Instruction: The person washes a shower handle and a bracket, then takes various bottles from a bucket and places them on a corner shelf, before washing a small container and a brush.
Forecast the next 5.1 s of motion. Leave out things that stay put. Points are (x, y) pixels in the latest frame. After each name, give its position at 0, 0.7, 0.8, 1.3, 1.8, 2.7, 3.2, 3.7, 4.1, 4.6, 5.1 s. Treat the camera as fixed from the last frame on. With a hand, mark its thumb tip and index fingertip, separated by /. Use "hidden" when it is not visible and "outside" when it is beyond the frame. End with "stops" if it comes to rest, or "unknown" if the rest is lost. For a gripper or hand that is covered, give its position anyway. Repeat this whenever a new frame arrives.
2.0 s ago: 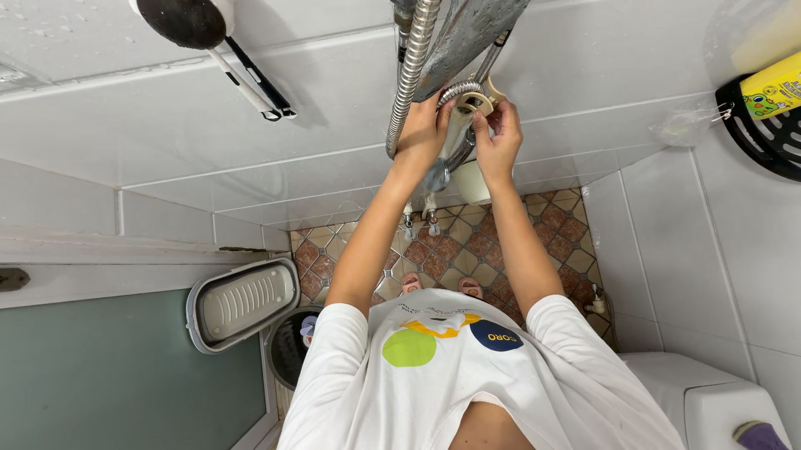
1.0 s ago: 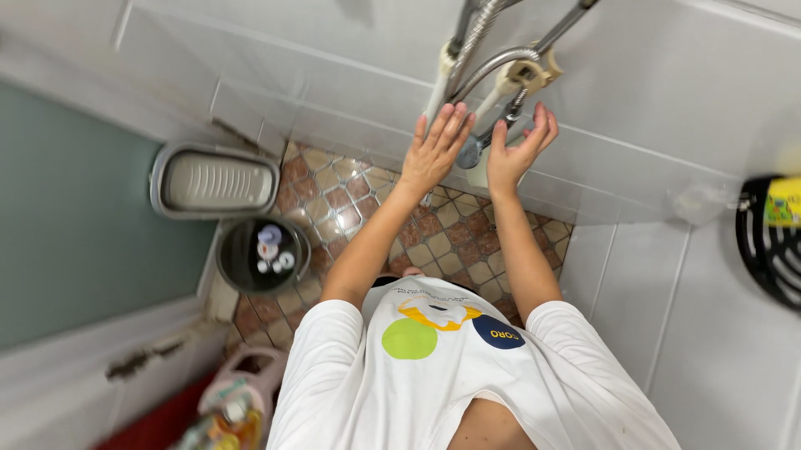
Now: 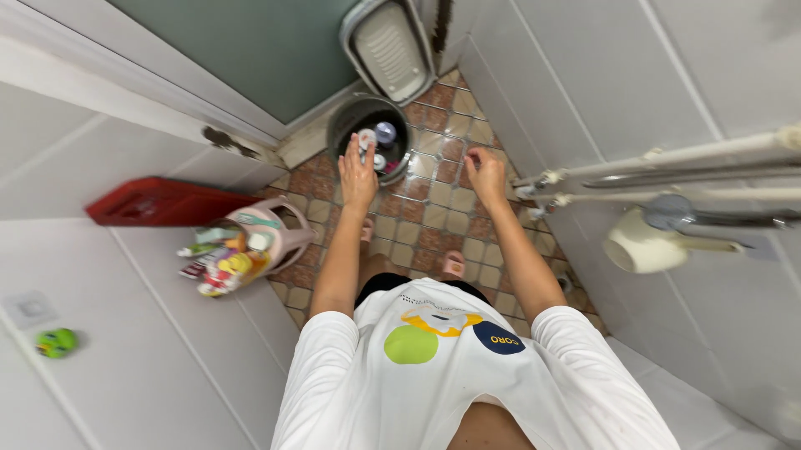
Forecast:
dark green bucket: (373, 138) (373, 138) (373, 138) (372, 140) (418, 170) (485, 437) (416, 447) (400, 440) outside outside outside
lavender pump bottle: (384, 132) (384, 132) (384, 132) (384, 132) (384, 132) (384, 132) (384, 132) outside outside outside (613, 393)
left hand: (369, 170)/(371, 143) (324, 146)/(327, 122) (330, 146)/(331, 123) (335, 153)/(336, 131) (371, 149)/(373, 121) (499, 376)/(537, 377) (432, 404)/(470, 406) (417, 399)/(453, 398) (413, 430)/(450, 439) outside (571, 384)/(645, 377)
right hand: (466, 157)/(470, 154) (401, 154)/(411, 151) (402, 156)/(412, 155) (393, 166)/(398, 166) (430, 215)/(434, 212) outside outside outside outside outside (654, 426)/(659, 439)

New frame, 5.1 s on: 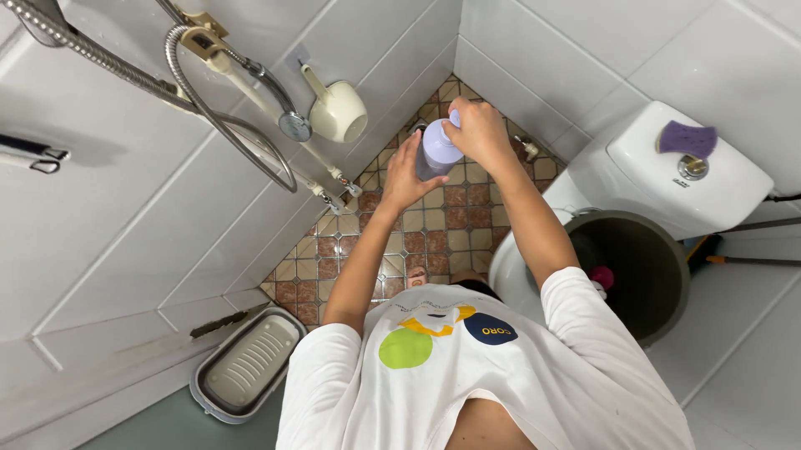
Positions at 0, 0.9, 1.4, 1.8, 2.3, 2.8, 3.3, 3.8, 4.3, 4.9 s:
lavender pump bottle: (438, 148) outside outside outside outside outside outside hidden hidden hidden
left hand: (446, 180)/(413, 130) outside outside outside outside outside outside (525, 50)/outside (538, 166)/(533, 121) (531, 271)/(524, 235)
right hand: (442, 124)/(453, 116) outside outside outside outside outside outside (572, 64)/(607, 34) (601, 188)/(617, 172) (586, 298)/(589, 280)

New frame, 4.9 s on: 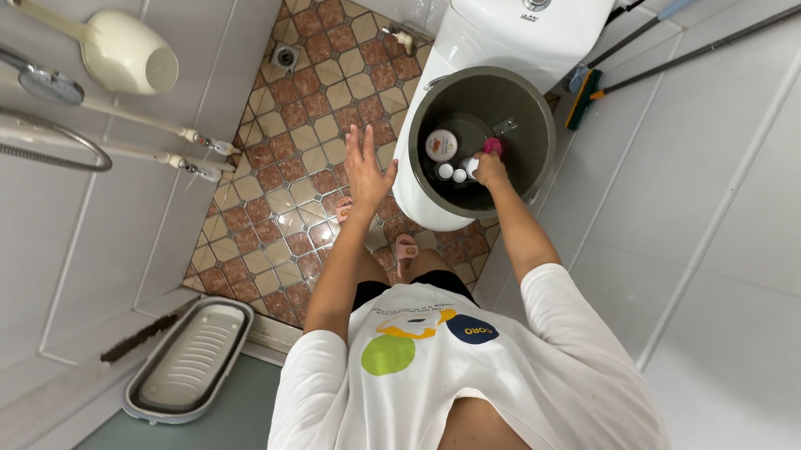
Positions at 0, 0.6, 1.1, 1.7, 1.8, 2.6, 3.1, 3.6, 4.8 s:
white bottle with silver cap: (472, 166) (475, 149) (405, 118) (360, 120) (359, 120) (358, 124) (244, 31) outside outside
small clear bottle with white cap: (459, 175) (459, 175) (459, 175) (446, 164) (447, 160) (459, 138) (392, 10) outside outside
small purple bottle with white cap: (446, 171) (446, 171) (446, 171) (447, 163) (447, 162) (448, 150) (376, 27) outside outside
left hand: (395, 162)/(367, 125) (426, 180)/(410, 141) (419, 135)/(391, 101) (377, 143)/(350, 113) (377, 143)/(349, 113) (378, 147)/(349, 115) (309, 67)/(265, 23) outside outside
right hand: (473, 171)/(473, 152) (477, 148)/(474, 137) (448, 131)/(451, 104) (430, 171)/(448, 155) (433, 165)/(450, 152) (455, 138)/(469, 125) (405, 21)/outside outside outside

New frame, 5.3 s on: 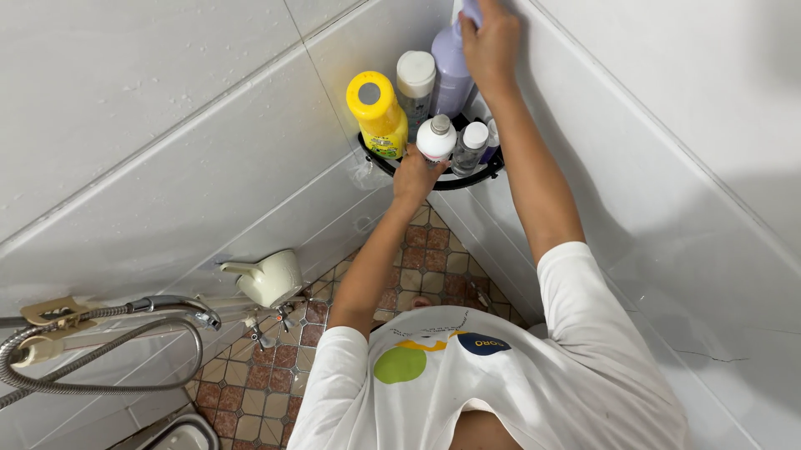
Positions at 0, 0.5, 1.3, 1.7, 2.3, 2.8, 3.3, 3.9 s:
lavender pump bottle: (453, 65) (467, 59) (501, 44) (471, 80) (420, 139) (421, 146) (421, 146) (432, 125)
white bottle with silver cap: (436, 138) (445, 111) (454, 104) (458, 96) (463, 83) stops
left hand: (449, 164)/(417, 147) (452, 136)/(432, 137) (454, 118)/(445, 116) (407, 158)/(394, 154) (385, 140)/(359, 115) (369, 151)/(353, 128) (395, 166)/(363, 139) (445, 167)/(404, 139)

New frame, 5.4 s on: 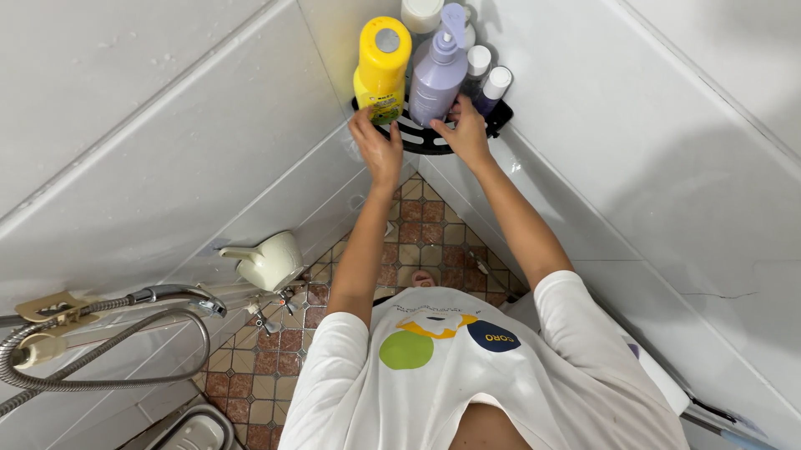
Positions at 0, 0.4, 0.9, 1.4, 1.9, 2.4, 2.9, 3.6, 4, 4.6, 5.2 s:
lavender pump bottle: (437, 79) (433, 81) (427, 80) (444, 95) (476, 167) (607, 331) (706, 380) (684, 364) (669, 390) stops
left hand: (395, 124)/(370, 105) (380, 103)/(344, 71) (379, 113)/(350, 93) (426, 145)/(389, 107) (471, 210)/(450, 150) (567, 343)/(593, 291) (632, 360)/(661, 316) (605, 354)/(625, 309) (526, 381)/(543, 340) outside/(480, 426) (490, 440)/(502, 420)
right hand: (433, 123)/(454, 97) (425, 118)/(453, 89) (404, 99)/(466, 55) (424, 115)/(479, 61) (489, 187)/(532, 152) (685, 363)/(708, 365) (750, 399)/(775, 397) (712, 360)/(772, 380) (635, 427)/(672, 440) outside (519, 445)/(518, 427)

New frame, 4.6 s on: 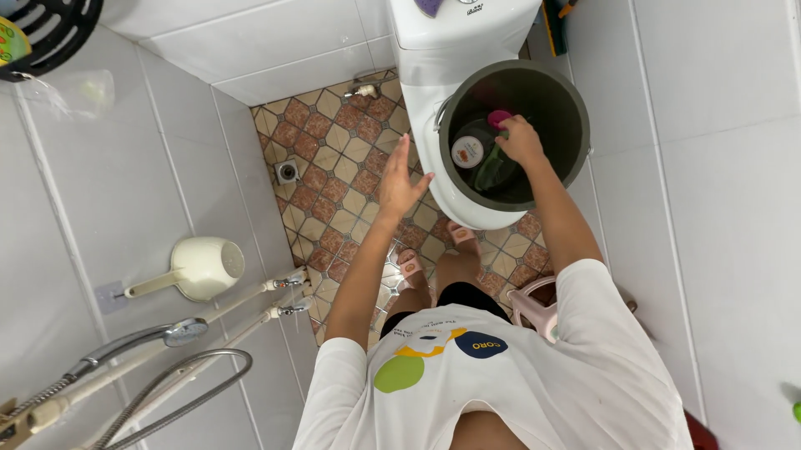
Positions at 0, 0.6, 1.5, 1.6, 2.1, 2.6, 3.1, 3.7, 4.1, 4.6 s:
round white and pink jar: (467, 151) (473, 146) (497, 117) (482, 114) (415, 204) (422, 203) (418, 203) (291, 230) (223, 220) (39, 20)
round pink scrubber: (499, 119) (496, 119) hidden hidden hidden hidden (507, 140) (359, 139) (267, 136) (167, 9)
light green brush: (492, 166) (492, 166) (493, 154) (493, 153) (494, 146) (497, 148) (488, 139) (344, 132) (243, 122) outside
left hand: (433, 175)/(404, 133) (478, 154)/(469, 135) (506, 145)/(481, 104) (494, 145)/(464, 107) (436, 211)/(397, 200) (443, 212)/(406, 199) (439, 212)/(398, 199) (321, 239)/(264, 226) (255, 229)/(184, 215) (103, 48)/outside
right hand: (498, 140)/(500, 126) (500, 131)/(488, 124) (488, 158)/(477, 146) (487, 161)/(476, 155) (494, 172)/(478, 173) (496, 165)/(478, 161) (496, 143)/(485, 138) (357, 142)/(346, 125) (260, 131)/(258, 114) outside

